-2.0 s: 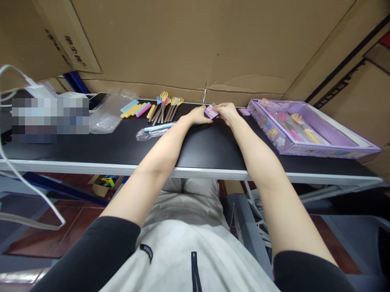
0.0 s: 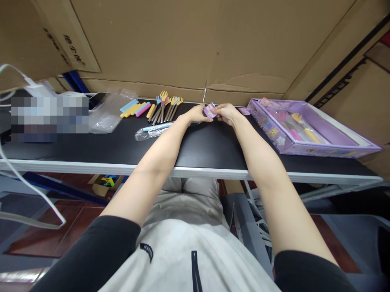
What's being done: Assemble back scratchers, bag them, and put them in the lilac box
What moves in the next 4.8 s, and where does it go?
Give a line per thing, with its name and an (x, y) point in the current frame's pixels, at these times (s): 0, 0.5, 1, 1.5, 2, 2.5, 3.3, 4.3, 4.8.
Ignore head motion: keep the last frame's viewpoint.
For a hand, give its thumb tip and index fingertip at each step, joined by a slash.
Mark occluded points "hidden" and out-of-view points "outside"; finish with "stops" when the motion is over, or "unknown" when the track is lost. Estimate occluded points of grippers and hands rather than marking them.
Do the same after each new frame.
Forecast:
blue back scratcher in clear bag: (170, 125) (171, 126) (171, 126) (171, 126) (171, 126) (171, 125) (174, 124) (190, 123) (190, 121)
small purple label card: (210, 111) (211, 111) (212, 113) (211, 113) (208, 113) (206, 112) (205, 110) (215, 108) (210, 103)
left hand: (211, 121)/(207, 114) (207, 110)/(204, 114) (206, 112)/(204, 115) (206, 112)/(205, 114) (205, 109)/(204, 112) (204, 108)/(202, 110) (197, 112)/(199, 110) (190, 124)/(190, 122) (191, 121)/(191, 121)
right hand: (204, 112)/(215, 109) (207, 113)/(215, 110) (209, 110)/(214, 110) (208, 111)/(213, 111) (208, 113)/(213, 110) (209, 110)/(210, 108) (201, 109)/(204, 110) (213, 105)/(212, 106) (210, 111)/(208, 102)

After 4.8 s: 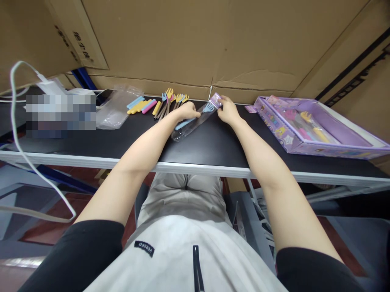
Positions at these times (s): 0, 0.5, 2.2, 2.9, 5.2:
blue back scratcher in clear bag: (195, 118) hidden (188, 98) (198, 95) hidden
small purple label card: (216, 101) hidden (165, 85) (179, 86) hidden
right hand: (215, 109)/(214, 100) (202, 95)/(202, 92) unknown

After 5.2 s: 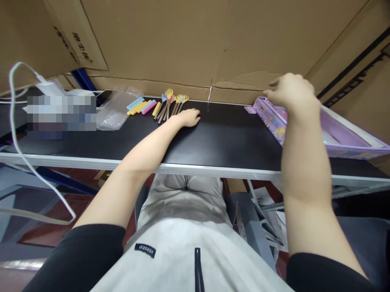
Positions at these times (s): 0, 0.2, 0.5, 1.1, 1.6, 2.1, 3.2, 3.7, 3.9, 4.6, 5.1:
yellow-claw metal back scratcher: (168, 104) (168, 104) (168, 104) (168, 104) (167, 103) (193, 108) (201, 108) (198, 109) (198, 109) (199, 109) (205, 107)
yellow handle grip: (157, 109) (157, 109) (157, 109) hidden hidden hidden hidden hidden (157, 105) (166, 98) (175, 105)
left hand: (198, 118)/(200, 115) (198, 118)/(199, 115) (198, 119)/(199, 116) (171, 100)/(169, 101) (169, 109)/(166, 107) (182, 111)/(184, 109) (184, 108)/(184, 105) (159, 108)/(153, 104) (159, 109)/(152, 105) (163, 103)/(163, 99) (169, 108)/(175, 105)

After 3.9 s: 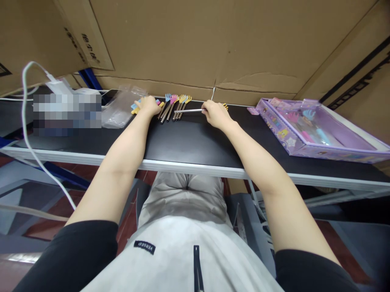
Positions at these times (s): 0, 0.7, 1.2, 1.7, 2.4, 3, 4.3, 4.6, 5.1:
yellow-claw metal back scratcher: (201, 109) (202, 109) (208, 108) (208, 108) (206, 107) (206, 104) (207, 107) stops
yellow handle grip: (160, 105) (170, 98) (178, 105) (177, 106) (177, 101) (176, 100) (191, 103) (193, 104) (194, 105)
left hand: (163, 109)/(156, 105) (167, 103)/(167, 99) (173, 108)/(178, 106) (172, 108)/(177, 106) (174, 98)/(172, 102) (174, 95)/(174, 99) (189, 98)/(187, 103) (189, 101)/(187, 106) (193, 107)/(191, 109)
right hand: (200, 112)/(200, 111) (202, 110)/(200, 110) (209, 110)/(207, 108) (211, 110)/(209, 109) (206, 110)/(205, 108) (207, 106)/(204, 108) (202, 107)/(199, 106) (205, 107)/(205, 113) (209, 105)/(206, 112)

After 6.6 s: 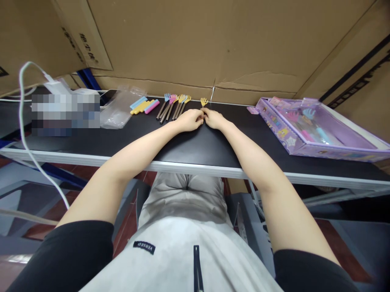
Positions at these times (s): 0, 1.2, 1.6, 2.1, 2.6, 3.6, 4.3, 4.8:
yellow-claw metal back scratcher: (204, 109) (203, 108) (203, 108) (202, 107) (200, 109) (215, 122) (209, 105) (208, 103)
yellow handle grip: (202, 118) (203, 117) (203, 117) (202, 117) (198, 118) (203, 113) (196, 104) (191, 102)
left hand: (200, 121)/(202, 123) (186, 114)/(183, 109) stops
right hand: (205, 116)/(200, 110) (208, 116)/(206, 111) (208, 116)/(206, 111) (207, 116)/(200, 109) (202, 118)/(193, 112) (206, 119)/(204, 117) (204, 105)/(202, 106) (205, 102)/(203, 104)

